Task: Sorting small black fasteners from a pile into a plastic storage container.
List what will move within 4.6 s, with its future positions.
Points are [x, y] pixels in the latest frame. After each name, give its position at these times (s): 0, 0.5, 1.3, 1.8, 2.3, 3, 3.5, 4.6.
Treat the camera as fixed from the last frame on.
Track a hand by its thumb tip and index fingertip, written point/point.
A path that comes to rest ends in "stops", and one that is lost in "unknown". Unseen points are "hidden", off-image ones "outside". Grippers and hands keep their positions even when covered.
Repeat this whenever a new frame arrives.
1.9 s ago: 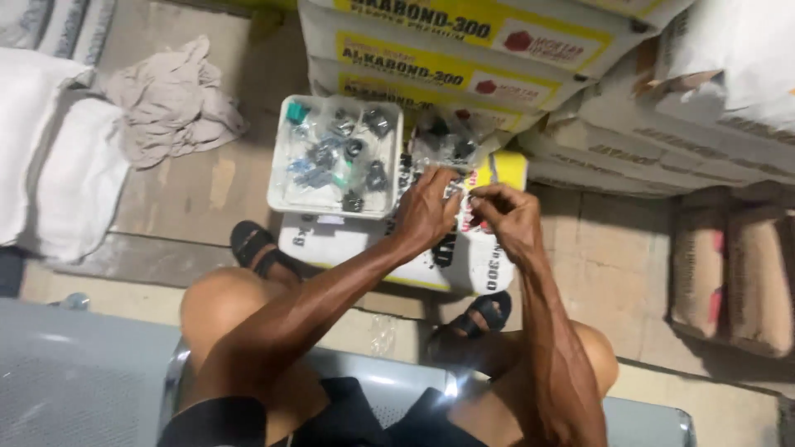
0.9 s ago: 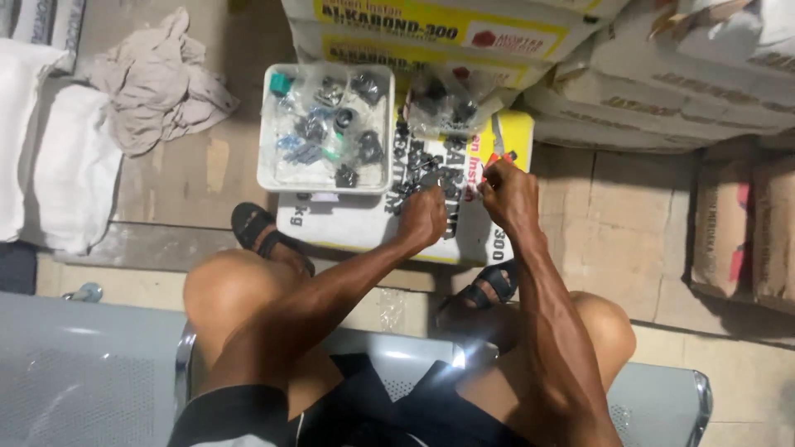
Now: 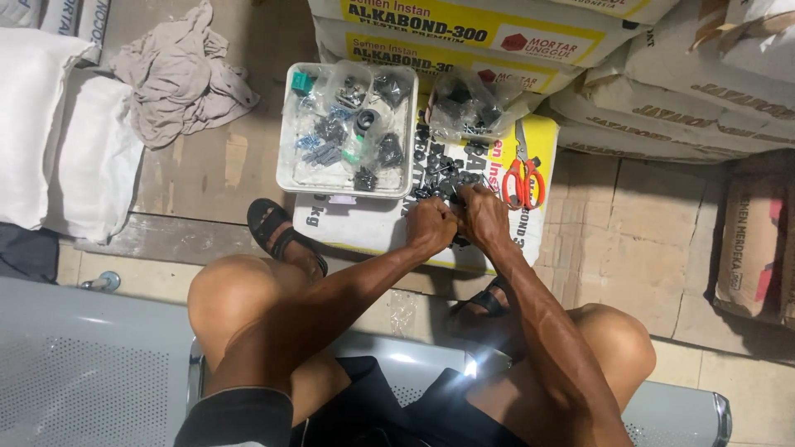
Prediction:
left hand: [450, 213]/[451, 216] [469, 185]/[465, 184] [492, 172]/[496, 170] [452, 174]/[451, 172] [441, 188]/[445, 194] [441, 248]/[433, 249] [467, 183]/[466, 181] [460, 204]/[460, 208]
right hand: [456, 213]/[460, 206] [471, 185]/[473, 179] [506, 207]/[519, 205] [459, 213]/[457, 207] [483, 192]/[480, 186] [445, 201]/[444, 192] [471, 191]/[469, 183] [486, 200]/[482, 197]

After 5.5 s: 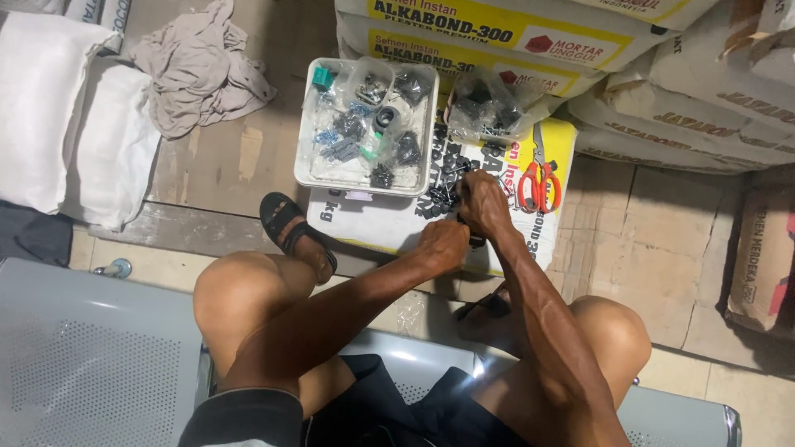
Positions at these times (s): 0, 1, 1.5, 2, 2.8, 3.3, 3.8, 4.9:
small black fastener: hidden [488, 181] [490, 173] [499, 185] [520, 178] [514, 183] [510, 185] hidden
left hand: [462, 244]/[455, 250] [470, 183]/[472, 179] [484, 166]/[486, 172] [487, 182]/[494, 184] [518, 164]/[519, 172] [512, 176]/[505, 184] [510, 179]/[504, 187] [497, 189]/[494, 183]
right hand: [465, 198]/[464, 194] [496, 182]/[493, 180] [489, 180]/[493, 169] [497, 194]/[504, 187] [524, 180]/[531, 178] [511, 187]/[519, 180] [510, 193]/[517, 190] [533, 195]/[537, 203]

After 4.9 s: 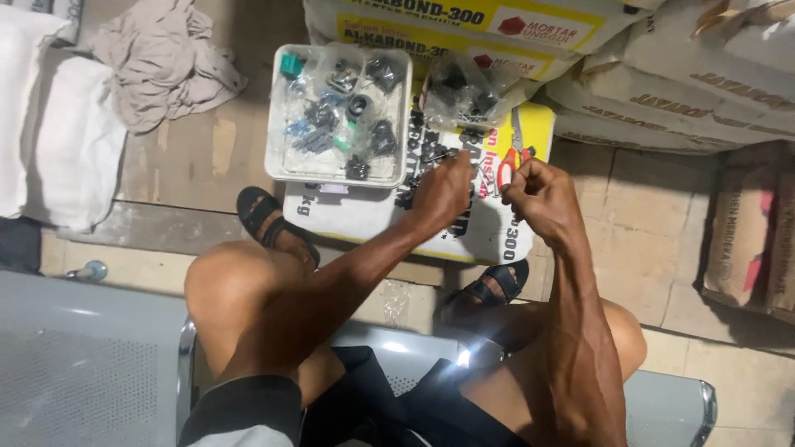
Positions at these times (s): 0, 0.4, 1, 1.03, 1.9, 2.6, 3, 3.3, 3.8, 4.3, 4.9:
small black fastener: hidden hidden hidden hidden hidden hidden hidden hidden [473, 181] [480, 172] [483, 165]
left hand: [474, 178]/[471, 172] [436, 219]/[435, 216] [419, 218]/[420, 221] [419, 218]/[419, 221] [452, 178]/[454, 182] [442, 193]/[445, 190] [423, 201]/[423, 204] [423, 207]/[420, 211] [463, 169]/[464, 170] [471, 164]/[474, 168] [471, 156]/[472, 157]
right hand: [509, 183]/[513, 191] [482, 193]/[486, 187] [420, 186]/[421, 182] [421, 187]/[422, 182] [463, 191]/[463, 184] [471, 190]/[473, 188] [453, 191]/[456, 182] [431, 194]/[433, 190] [482, 190]/[475, 176] [499, 172]/[498, 161] [494, 169]/[496, 160]

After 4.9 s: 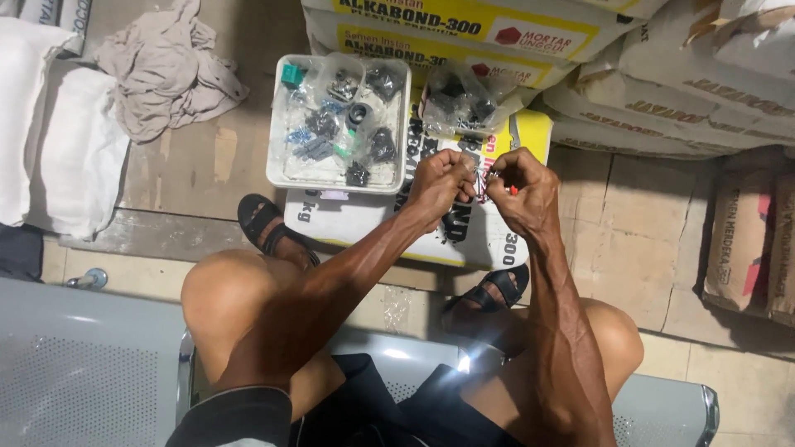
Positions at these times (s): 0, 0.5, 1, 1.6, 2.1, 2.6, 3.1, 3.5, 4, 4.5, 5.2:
small black fastener: [482, 174] [473, 169] [477, 193] hidden hidden hidden hidden hidden hidden hidden hidden
small black fastener: hidden hidden hidden hidden hidden [454, 192] [464, 189] [467, 197] [487, 184] [492, 191] hidden
left hand: [470, 164]/[471, 165] [467, 162]/[456, 164] [468, 189]/[472, 192] [438, 206]/[436, 212] [416, 215]/[416, 219] [440, 192]/[444, 192] [456, 189]/[457, 192] [458, 193]/[461, 193] [478, 178]/[482, 181] [483, 187]/[489, 186] [449, 207]/[461, 189]
right hand: [493, 177]/[495, 169] [480, 172]/[481, 169] [479, 206]/[484, 197] [479, 201]/[475, 198] [424, 198]/[426, 189] [458, 190]/[452, 186] [467, 198]/[463, 188] [466, 207]/[469, 200] [487, 192]/[493, 186] [493, 188]/[500, 189] [490, 198]/[493, 194]

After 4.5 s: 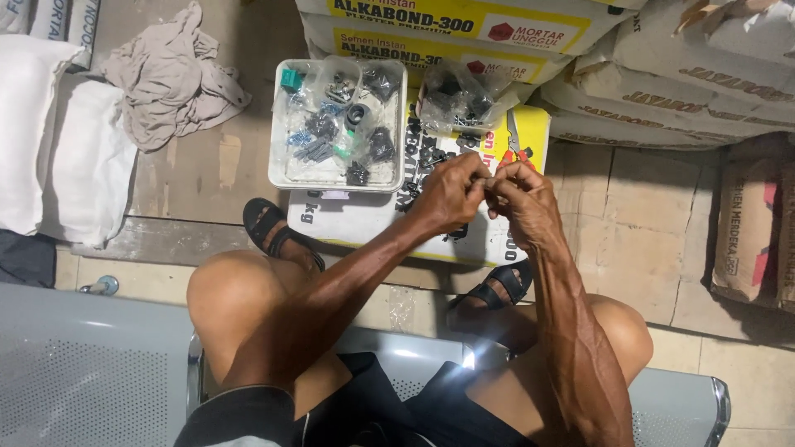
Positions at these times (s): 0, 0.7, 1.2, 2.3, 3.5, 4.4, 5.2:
small black fastener: hidden hidden hidden hidden hidden [424, 185] [474, 170]
left hand: [478, 181]/[484, 179] [446, 203]/[458, 184] [417, 227]/[417, 231] [476, 170]/[480, 170] [446, 199]/[450, 191] [415, 197]/[423, 198] [467, 175]/[463, 178]
right hand: [487, 181]/[494, 182] [487, 192]/[491, 189] [411, 190]/[417, 183] [492, 172]/[488, 164] [480, 191]/[475, 190] [430, 186]/[427, 176] [473, 175]/[474, 165]

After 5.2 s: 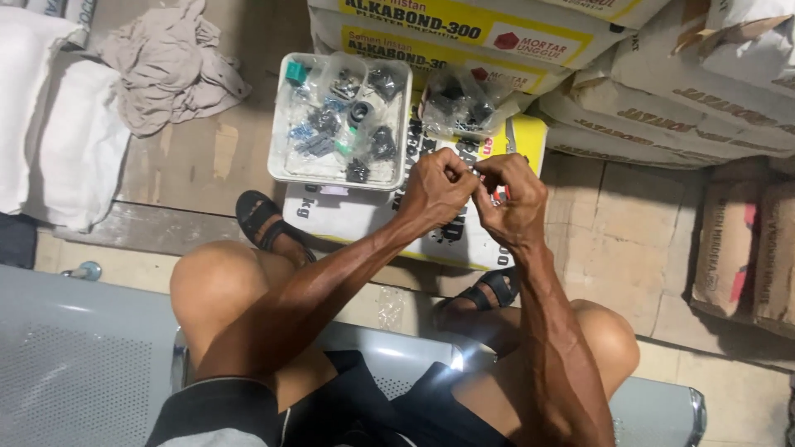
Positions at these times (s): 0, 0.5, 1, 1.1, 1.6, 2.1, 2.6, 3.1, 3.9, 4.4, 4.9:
small black fastener: [476, 173] [482, 195] [489, 187] [489, 191] hidden hidden hidden hidden hidden hidden hidden
left hand: [469, 177]/[465, 180] [474, 188]/[473, 190] [483, 186]/[484, 183] [483, 186]/[484, 186] [456, 207]/[453, 209] [439, 210]/[438, 214] [440, 194]/[440, 197] [475, 166]/[476, 166] [473, 176]/[471, 176] [492, 183]/[490, 185] [467, 191]/[465, 197]
right hand: [475, 178]/[477, 168] [478, 202]/[485, 195] [486, 199]/[494, 187] [486, 200]/[495, 188] [494, 190]/[498, 178] [455, 179]/[457, 170] [453, 176]/[451, 168] [486, 179]/[495, 171] [480, 175]/[486, 178] [496, 194]/[502, 189] [515, 203]/[531, 197]

